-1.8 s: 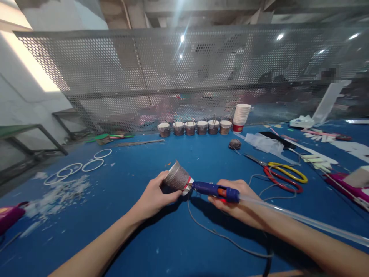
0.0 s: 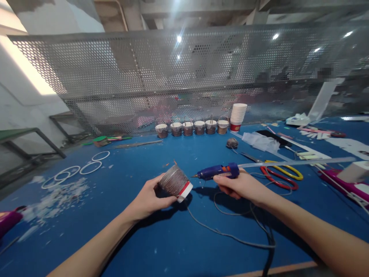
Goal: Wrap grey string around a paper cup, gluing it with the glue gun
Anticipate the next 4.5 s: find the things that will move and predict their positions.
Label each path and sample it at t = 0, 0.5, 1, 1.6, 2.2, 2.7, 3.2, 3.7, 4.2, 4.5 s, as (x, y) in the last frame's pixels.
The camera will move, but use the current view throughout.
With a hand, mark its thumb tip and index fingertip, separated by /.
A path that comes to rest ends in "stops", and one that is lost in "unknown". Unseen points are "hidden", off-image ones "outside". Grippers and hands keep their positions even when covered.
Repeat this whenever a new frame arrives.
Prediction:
string-wrapped paper cup: (176, 182) (176, 179) (175, 176) (175, 181) (176, 185) (178, 186) (178, 190) (182, 181) (178, 184) (178, 185)
grey string: (200, 223) (200, 223) (198, 221) (211, 226) (221, 230) (224, 230) (225, 228) (225, 229) (227, 231) (230, 232)
left hand: (178, 198)/(180, 184) (179, 191)/(180, 180) (179, 188)/(176, 180) (180, 193)/(179, 185) (181, 196)/(181, 190) (181, 198)/(181, 188) (175, 187)/(179, 190) (174, 183)/(177, 170) (180, 192)/(178, 172) (179, 194)/(175, 174)
right hand: (212, 177)/(226, 193) (213, 168)/(218, 176) (187, 199)/(190, 182) (188, 190)/(187, 193) (190, 187)/(189, 191) (192, 185)/(191, 189) (189, 188)/(190, 191) (188, 186)/(191, 180) (190, 187)/(191, 190) (191, 190)/(191, 196)

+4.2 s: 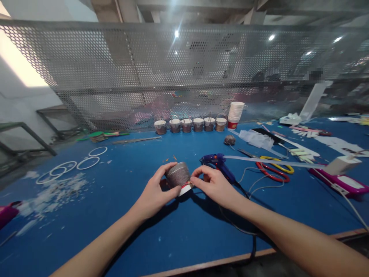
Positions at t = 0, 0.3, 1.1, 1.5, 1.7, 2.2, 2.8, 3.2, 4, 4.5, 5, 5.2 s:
string-wrapped paper cup: (179, 178) (179, 178) (178, 180) (171, 170) (168, 169) (167, 165) (173, 169) stops
blue hot glue gun: (213, 160) (213, 160) (213, 160) (213, 160) (213, 160) (213, 160) (212, 166) (208, 183) (208, 183) (208, 187) (209, 186) (211, 180)
grey string: (226, 219) (229, 220) (232, 223) (178, 199) (182, 215) (198, 221) (195, 215) stops
left hand: (181, 185)/(178, 166) (180, 186)/(176, 168) (181, 187)/(175, 170) (174, 177)/(168, 170) (171, 174)/(164, 169) (170, 168)/(164, 166) (175, 176)/(170, 170) stops
right hand: (190, 180)/(192, 183) (192, 183)/(192, 188) (190, 182)/(193, 188) (179, 239)/(176, 237) outside (271, 218)/(261, 209) (209, 173)/(211, 176) (204, 189)/(208, 193) (204, 190)/(208, 193) (204, 192)/(208, 196) (206, 190)/(211, 196) (207, 184)/(214, 193)

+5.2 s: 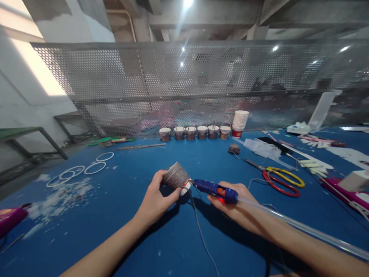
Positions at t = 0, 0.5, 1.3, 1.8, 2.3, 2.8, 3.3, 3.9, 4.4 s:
blue hot glue gun: (215, 191) (214, 194) (213, 199) (214, 199) (216, 195) (221, 176) (217, 168) stops
grey string: (199, 229) (199, 229) (200, 230) (201, 231) (200, 231) (200, 231) (199, 233) (194, 242) (219, 247)
right hand: (210, 195)/(218, 205) (210, 199)/(217, 207) (209, 204)/(216, 211) (209, 203)/(215, 211) (211, 198)/(219, 207) (214, 181)/(227, 194) (218, 173)/(226, 179) (173, 198)/(181, 193) (190, 189)/(190, 194)

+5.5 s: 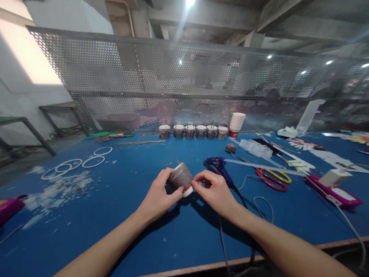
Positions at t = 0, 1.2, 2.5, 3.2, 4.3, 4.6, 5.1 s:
string-wrapped paper cup: (181, 178) (180, 180) (189, 168) (187, 173) stops
left hand: (181, 186)/(179, 181) (176, 182)/(174, 184) (169, 169)/(172, 173) (183, 176)/(178, 168) (181, 182)/(176, 169) (181, 177)/(176, 169) (178, 179)/(176, 169)
right hand: (194, 181)/(193, 186) (192, 184)/(193, 188) (196, 169)/(200, 177) (188, 174)/(194, 177) stops

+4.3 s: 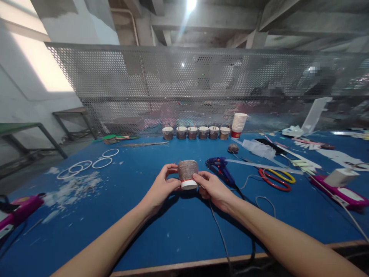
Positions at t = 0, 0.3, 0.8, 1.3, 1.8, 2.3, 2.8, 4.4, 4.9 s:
grey string: (219, 227) (219, 227) (219, 228) (219, 228) (219, 228) (219, 229) (220, 235) (220, 227) (224, 229)
left hand: (183, 181)/(178, 169) (184, 176)/(179, 169) (181, 178)/(178, 169) (179, 176)/(179, 169) (181, 180)/(186, 179) (178, 182)/(181, 187) (146, 159)/(151, 169) unknown
right hand: (191, 173)/(195, 177) (190, 173)/(195, 177) (191, 173)/(195, 177) (193, 171)/(198, 179) (194, 171)/(197, 180) (193, 173)/(197, 183) (199, 165)/(202, 176) (195, 163)/(201, 177) (194, 165)/(200, 179)

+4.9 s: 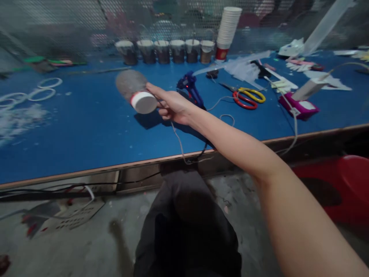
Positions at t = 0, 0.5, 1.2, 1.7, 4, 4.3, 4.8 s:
string-wrapped paper cup: (135, 91) (136, 94) (130, 95) (119, 90) (118, 83) (115, 86) (128, 95)
blue hot glue gun: (187, 82) (187, 82) (187, 82) (187, 82) (187, 82) (181, 84) (178, 89)
grey string: (180, 142) (175, 145) (175, 142) (137, 114) (161, 142) (158, 141) (153, 135)
right hand: (139, 78)/(154, 100) (139, 86)/(154, 102) (144, 96)/(146, 105) (140, 136)/(145, 132) (259, 170)/(256, 158) (179, 91)/(179, 88) (178, 96)/(178, 96)

